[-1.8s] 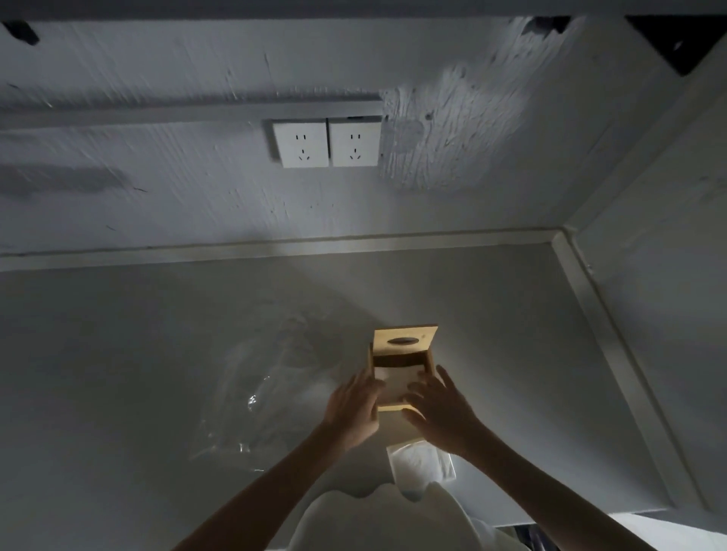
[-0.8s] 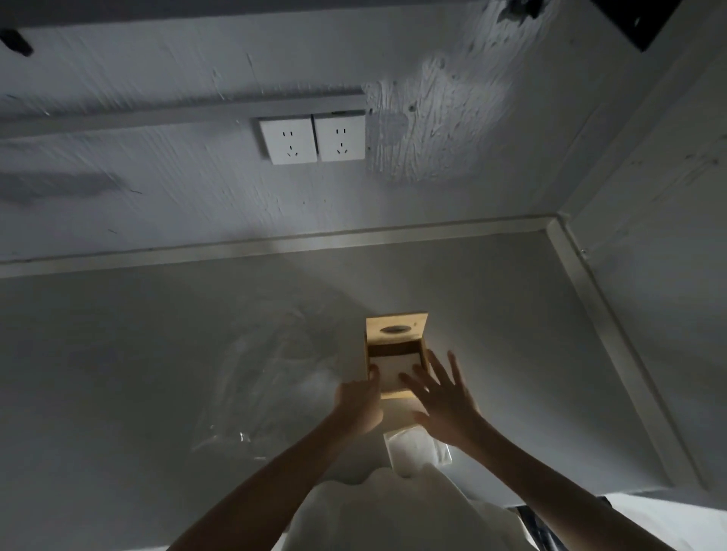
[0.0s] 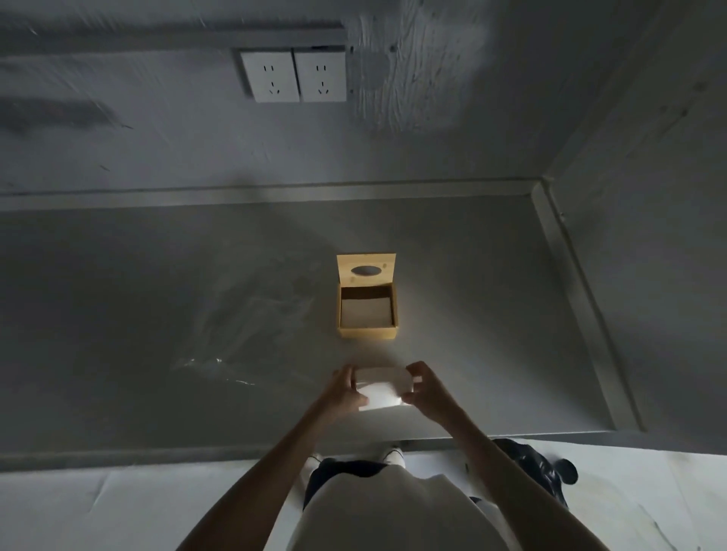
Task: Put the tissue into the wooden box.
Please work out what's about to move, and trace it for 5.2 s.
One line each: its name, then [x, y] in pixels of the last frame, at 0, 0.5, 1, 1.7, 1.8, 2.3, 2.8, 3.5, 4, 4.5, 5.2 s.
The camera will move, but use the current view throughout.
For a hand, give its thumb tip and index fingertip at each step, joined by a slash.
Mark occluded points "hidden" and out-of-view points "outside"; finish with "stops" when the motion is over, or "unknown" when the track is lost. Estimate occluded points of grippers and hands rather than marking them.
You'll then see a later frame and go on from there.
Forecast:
stack of white tissues: [383, 386] [392, 394] [377, 399] [369, 303] [362, 300] [366, 310] [364, 310] [355, 313] [365, 311] [365, 309] [363, 302]
left hand: [366, 400]/[361, 374] [374, 400]/[376, 385] [370, 398]/[374, 382] [339, 265]/[359, 252] [340, 257]/[359, 254] [339, 258]/[356, 254] [340, 260]/[355, 252] [343, 266]/[346, 237] [349, 317]/[352, 298] [338, 304]/[339, 290] [346, 313]/[346, 306]
right hand: [403, 399]/[407, 375] [406, 406]/[403, 382] [390, 391]/[381, 376] [371, 288]/[362, 281] [368, 284]/[357, 277] [369, 290]/[358, 293] [365, 294]/[365, 293] [366, 321]/[356, 295] [386, 311]/[384, 307] [390, 307]/[388, 294] [390, 315]/[394, 303]

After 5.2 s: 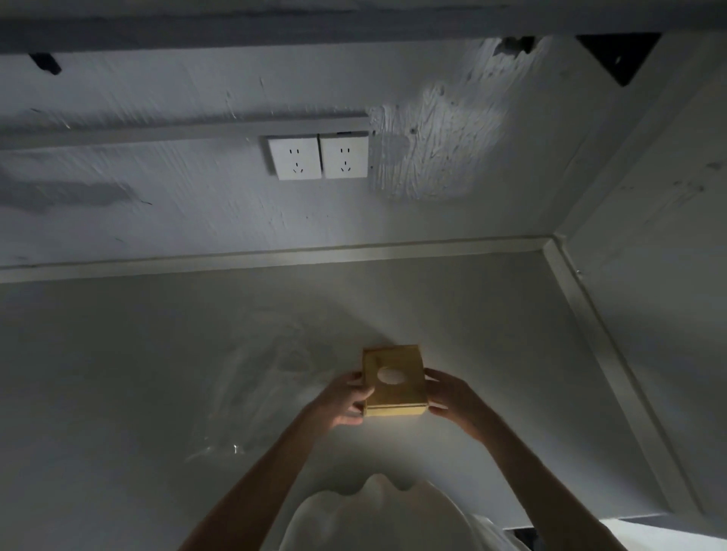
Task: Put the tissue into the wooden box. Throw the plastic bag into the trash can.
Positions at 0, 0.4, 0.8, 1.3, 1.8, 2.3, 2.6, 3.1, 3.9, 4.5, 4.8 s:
wooden tissue box: [394, 382] [393, 381] [398, 360] [399, 367] [399, 367] [399, 367] [399, 367] [399, 367] [399, 367] [399, 367] hidden
stack of white tissues: [391, 376] [393, 378] [397, 355] [397, 353] hidden hidden hidden hidden hidden hidden hidden
clear plastic bag: [264, 387] [264, 387] [264, 387] [264, 387] [264, 387] [280, 390] [294, 390] [296, 408] [469, 423] outside outside
left hand: [375, 390]/[372, 381] [375, 402]/[381, 388] [377, 379]/[376, 364] [397, 409]/[365, 389] [314, 550]/[292, 508] [257, 492]/[262, 476] [210, 454]/[216, 447] [225, 387]/[217, 391] [350, 455]/[357, 447] outside unknown
right hand: [421, 391]/[422, 374] [418, 399]/[406, 388] [423, 377]/[413, 364] [425, 393]/[434, 377] outside outside [341, 449]/[342, 460] [321, 395]/[342, 400] outside unknown

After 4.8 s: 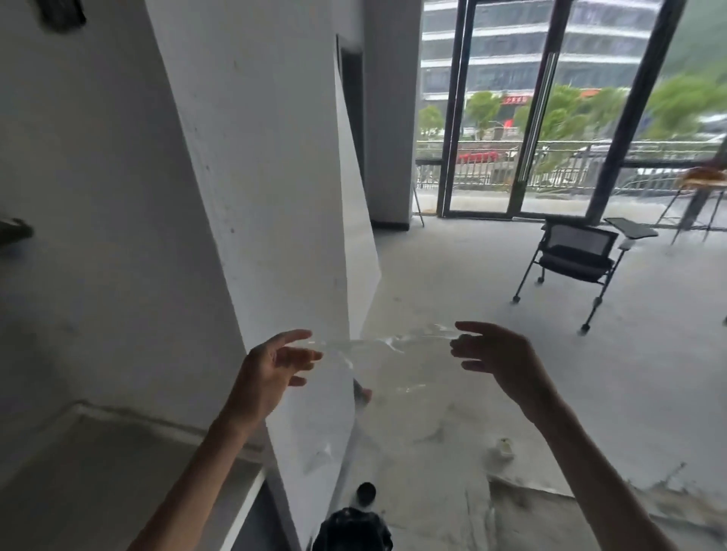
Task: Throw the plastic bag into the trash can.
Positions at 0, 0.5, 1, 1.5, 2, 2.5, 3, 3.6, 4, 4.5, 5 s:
clear plastic bag: [384, 381] [411, 342] [434, 307] [458, 307] [451, 322] [420, 335] [433, 315] [442, 336] [422, 353] [396, 371] [401, 426]
left hand: [311, 354]/[313, 333] [326, 284]/[324, 270] [354, 286]/[362, 300] [362, 268]/[364, 283] [417, 307]/[423, 300] [365, 269]/[375, 260] [365, 290]/[375, 296] [366, 298]/[377, 295] [365, 327]/[371, 316] [352, 354]/[353, 350] [342, 404]/[351, 398]
right hand: [460, 336]/[456, 327] [484, 302]/[488, 295] [521, 262]/[520, 258] [555, 256]/[553, 252] [409, 264]/[408, 237] [453, 319]/[440, 311] [473, 297]/[458, 290] [487, 307]/[471, 296] [430, 315]/[428, 294] [397, 365]/[419, 343] [396, 417]/[390, 389]

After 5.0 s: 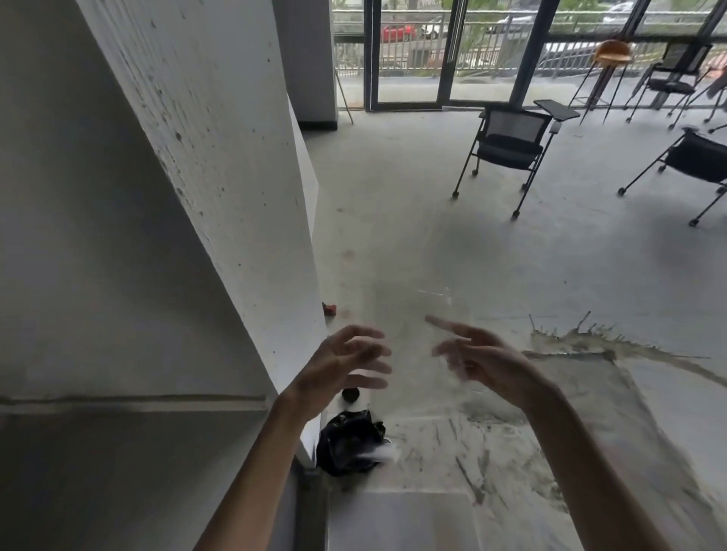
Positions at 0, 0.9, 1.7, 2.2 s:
clear plastic bag: [415, 347] [387, 411] [350, 430] [347, 453]
left hand: [381, 350]/[383, 340] [362, 402]/[371, 398] [343, 447]/[333, 423] [333, 453]/[328, 438]
right hand: [443, 349]/[429, 321] [396, 407]/[393, 398] [360, 427]/[359, 425] [361, 462]/[352, 451]

